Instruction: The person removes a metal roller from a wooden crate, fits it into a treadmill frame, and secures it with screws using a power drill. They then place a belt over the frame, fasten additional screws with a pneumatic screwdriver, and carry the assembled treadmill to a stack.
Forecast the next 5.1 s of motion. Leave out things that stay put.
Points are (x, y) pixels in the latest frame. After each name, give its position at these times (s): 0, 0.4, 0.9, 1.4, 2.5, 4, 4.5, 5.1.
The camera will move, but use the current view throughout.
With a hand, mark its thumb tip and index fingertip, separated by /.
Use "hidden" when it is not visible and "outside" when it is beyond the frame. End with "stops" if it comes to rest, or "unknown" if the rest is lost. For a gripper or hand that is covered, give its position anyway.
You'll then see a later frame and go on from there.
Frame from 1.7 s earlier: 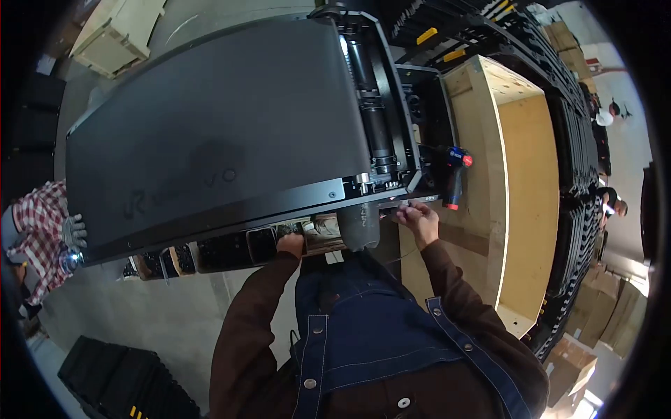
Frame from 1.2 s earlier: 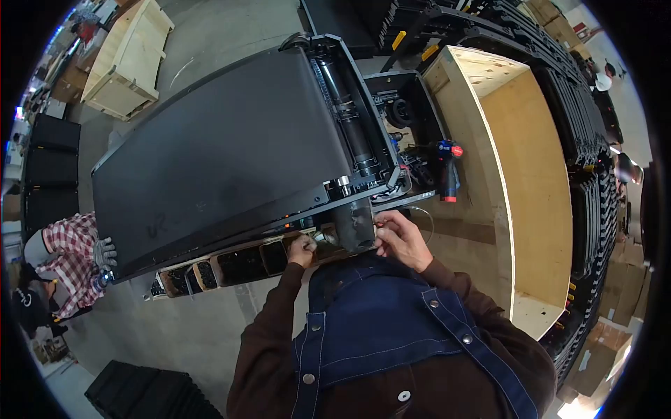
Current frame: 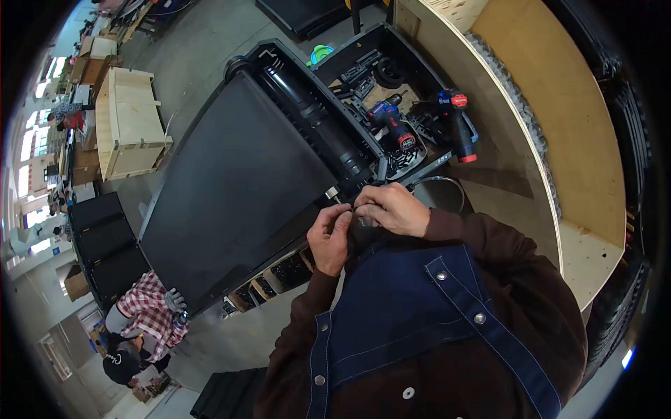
blue cordless drill with long bit: (454, 109) (454, 109) (454, 109) (454, 109) (449, 163) (429, 131) (424, 129) (439, 126)
left hand: (348, 214)/(347, 206) (325, 193)/(322, 178) (328, 203)/(334, 193) (329, 206)/(342, 195) (331, 206)/(341, 197) (332, 204)/(341, 193) (331, 202)/(347, 186) (301, 214)/(290, 202)
right hand: (360, 211)/(362, 207) (354, 185)/(356, 182) (351, 204)/(345, 196) (431, 129)/(436, 115) (452, 196)/(446, 179) (436, 154)/(435, 152) (431, 157)/(428, 149) (444, 154)/(438, 138)

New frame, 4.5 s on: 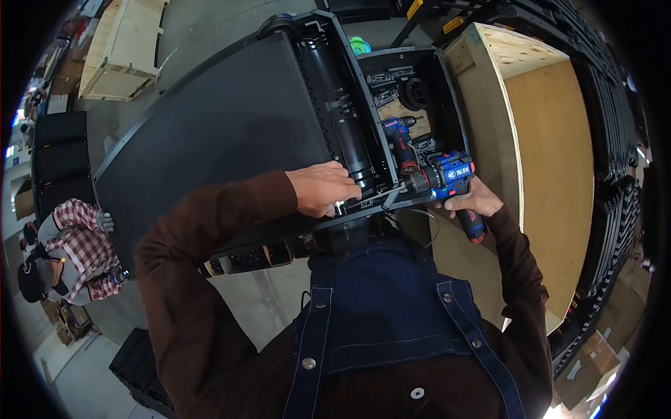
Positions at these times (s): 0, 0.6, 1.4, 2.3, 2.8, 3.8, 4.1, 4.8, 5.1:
blue cordless drill with long bit: (449, 175) (460, 174) (463, 144) stops
blue and red cordless drill: (397, 131) (397, 131) (397, 131) (484, 219) (450, 252) (422, 259) (424, 261) (416, 279) (453, 248)
left hand: (333, 210)/(354, 200) (297, 213)/(290, 197) (299, 255)/(285, 245) (281, 248)/(274, 243) (281, 248)/(276, 247) (284, 248)/(279, 240) (275, 245)/(272, 243) (321, 271)/(333, 263) (363, 230)/(377, 226)
right hand: (445, 204)/(443, 194) (455, 204)/(454, 186) (442, 156)/(452, 143) (471, 240)/(464, 221) (435, 271)/(437, 257) (409, 281)/(413, 263) (410, 285)/(412, 265) (402, 306)/(395, 276) (438, 277)/(435, 252)

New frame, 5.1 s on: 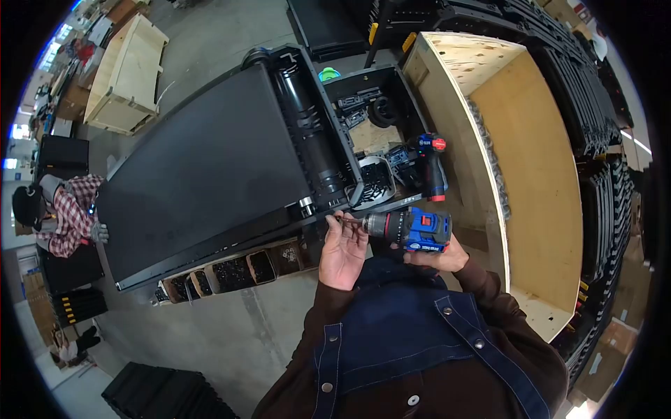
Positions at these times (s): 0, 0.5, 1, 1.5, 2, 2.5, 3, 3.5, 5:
blue and red cordless drill: (418, 229) (463, 157) (464, 138) (483, 133) (481, 133) (450, 127) (329, 62) (301, 55) (345, 154)
small black plastic part: hidden hidden (340, 128) (368, 124) (292, 88) hidden hidden hidden hidden
left hand: (325, 219)/(338, 214) (398, 132)/(403, 136) (351, 134)/(341, 137) (370, 121)/(363, 126) (295, 85)/(281, 82) (314, 92)/(294, 81) (300, 106)/(276, 89) (296, 108)/(272, 90) (217, 220)/(199, 210)
right hand: (408, 260)/(400, 235) (449, 186)/(444, 161) (451, 158)/(447, 148) (465, 154)/(457, 144) (462, 161)/(453, 145) (434, 159)/(428, 138) (339, 97)/(327, 79) (319, 84)/(312, 76) (350, 169)/(359, 145)

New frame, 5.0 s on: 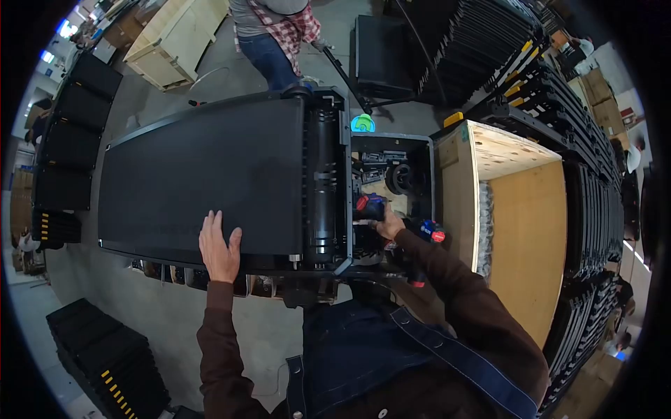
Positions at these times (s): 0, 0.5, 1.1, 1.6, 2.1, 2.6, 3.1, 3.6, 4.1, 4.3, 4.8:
black treadmill deck: (225, 180) (225, 180) (225, 180) (229, 184) (186, 183) (91, 206) (67, 279) (69, 282) (60, 271) (55, 272) (52, 275)
blue and red cordless drill: (372, 207) (397, 227) hidden hidden hidden hidden hidden hidden hidden hidden hidden
left hand: (236, 231)/(221, 212) (230, 245)/(213, 224) (201, 233)/(196, 211) (194, 100)/(192, 109) (96, 105)/(101, 118) unknown
right hand: (371, 222)/(385, 202) (380, 232)/(378, 229) (254, 263)/(237, 258) (267, 262)/(244, 241) (270, 248)/(253, 238) (195, 209)/(190, 212) (108, 278)/(109, 280) (70, 261)/(71, 267) (56, 265)/(58, 271) (51, 265)/(53, 270) (44, 259)/(45, 263)

